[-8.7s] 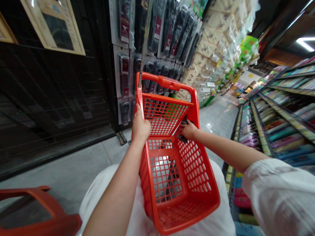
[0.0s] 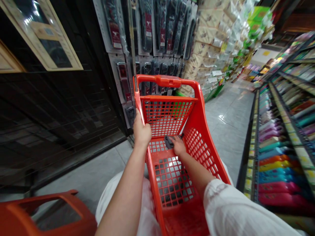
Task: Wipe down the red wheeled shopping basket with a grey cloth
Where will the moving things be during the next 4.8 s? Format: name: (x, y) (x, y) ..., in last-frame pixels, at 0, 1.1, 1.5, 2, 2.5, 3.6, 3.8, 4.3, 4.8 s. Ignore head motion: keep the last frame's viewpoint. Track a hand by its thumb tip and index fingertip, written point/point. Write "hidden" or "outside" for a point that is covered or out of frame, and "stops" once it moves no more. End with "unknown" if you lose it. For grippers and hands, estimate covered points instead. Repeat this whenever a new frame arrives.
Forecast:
red wheeled shopping basket: (173, 154) (174, 152) (172, 150) (173, 146) (172, 143) (179, 142) (184, 138) (183, 125) (181, 124)
grey cloth: (170, 142) (173, 149) (179, 185) (178, 207) (231, 211) (212, 136) (212, 135) (193, 146) (186, 153)
left hand: (147, 125)/(141, 104) (150, 123)/(142, 103) (150, 122)/(142, 103) (151, 121)/(145, 102) (148, 119)/(148, 102) (160, 110)/(159, 95) (170, 110)/(165, 99) (167, 144)/(165, 144) (167, 143)/(165, 143)
right hand: (173, 143)/(168, 137) (175, 154)/(170, 146) (187, 196)/(177, 185) (180, 223)/(173, 216) (242, 207)/(232, 230) (214, 141)/(206, 141) (214, 138)/(205, 139) (200, 153)/(189, 149) (188, 162)/(179, 158)

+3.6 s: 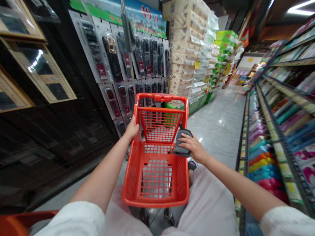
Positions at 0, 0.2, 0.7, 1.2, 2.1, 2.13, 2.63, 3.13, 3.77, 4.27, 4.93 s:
red wheeled shopping basket: (158, 151) (159, 147) (158, 135) (159, 134) (152, 137) (152, 137) (151, 136) (149, 139) (143, 142) stops
grey cloth: (183, 142) (183, 142) (164, 153) (157, 159) (185, 119) (187, 117) (186, 114) (175, 131) (180, 122) (187, 111) (181, 119)
left hand: (140, 125)/(138, 113) (147, 124)/(143, 115) (145, 153)/(145, 153) (145, 152)/(146, 152) (135, 155)/(134, 155) (136, 154)/(135, 155) (163, 148)/(166, 146) (162, 155)/(169, 148) (152, 159)/(160, 149) (151, 158)/(156, 151) (163, 146)/(162, 149)
right hand: (183, 147)/(177, 147) (184, 144)/(177, 145) (171, 158)/(160, 155) (159, 167)/(151, 163) (192, 124)/(182, 117) (194, 121)/(186, 114) (189, 117)/(187, 110) (180, 134)/(173, 125) (185, 126)/(178, 118) (188, 116)/(183, 109) (184, 124)/(180, 114)

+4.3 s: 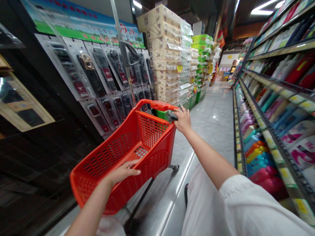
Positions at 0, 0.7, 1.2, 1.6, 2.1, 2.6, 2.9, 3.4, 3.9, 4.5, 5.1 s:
red wheeled shopping basket: (129, 156) (131, 155) (130, 153) (135, 148) (142, 144) (142, 144) (142, 143) (143, 142) (145, 142) (147, 141) (144, 140)
grey cloth: (174, 116) (169, 125) (178, 117) (186, 110) (188, 113) (182, 118) (169, 132) (166, 137) (160, 149) (181, 121) (176, 138)
left hand: (141, 173)/(148, 164) (153, 158)/(153, 160) (149, 156)/(144, 165) (154, 151)/(150, 160) (158, 148)/(154, 157) (157, 147)/(154, 156) (158, 146)/(153, 155) (153, 140)/(161, 149) (151, 139)/(160, 149) (159, 148)/(160, 146) (158, 146)/(160, 144)
right hand: (176, 121)/(170, 114) (172, 129)/(167, 120) unknown

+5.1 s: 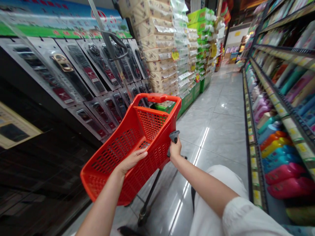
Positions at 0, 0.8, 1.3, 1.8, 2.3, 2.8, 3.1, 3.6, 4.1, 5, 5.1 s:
red wheeled shopping basket: (134, 147) (134, 147) (133, 146) (131, 147) stops
grey cloth: (174, 138) (177, 127) (165, 135) (145, 163) (159, 145) (166, 131) (165, 131) (165, 140) (159, 141) (165, 146) (164, 146)
left hand: (149, 153)/(154, 148) (150, 153)/(154, 149) (143, 145)/(154, 152) (139, 143)/(152, 151) (136, 144)/(151, 149) (149, 145)/(154, 141) (148, 146)/(152, 141) (144, 144)/(150, 142) (145, 145)/(152, 143) stops
right hand: (172, 138)/(176, 128) (180, 133)/(177, 122) (172, 139)/(164, 128) (153, 168)/(142, 157) (166, 150)/(156, 140) (172, 136)/(164, 127) (171, 135)/(164, 127) (171, 143)/(164, 135) (164, 145)/(157, 135) (170, 148)/(162, 142) (170, 148)/(161, 142)

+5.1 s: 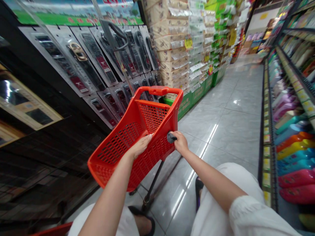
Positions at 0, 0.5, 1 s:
grey cloth: (171, 138) (175, 120) (177, 131)
right hand: (177, 140)/(169, 134) (176, 127)/(180, 116) (174, 128)/(181, 117)

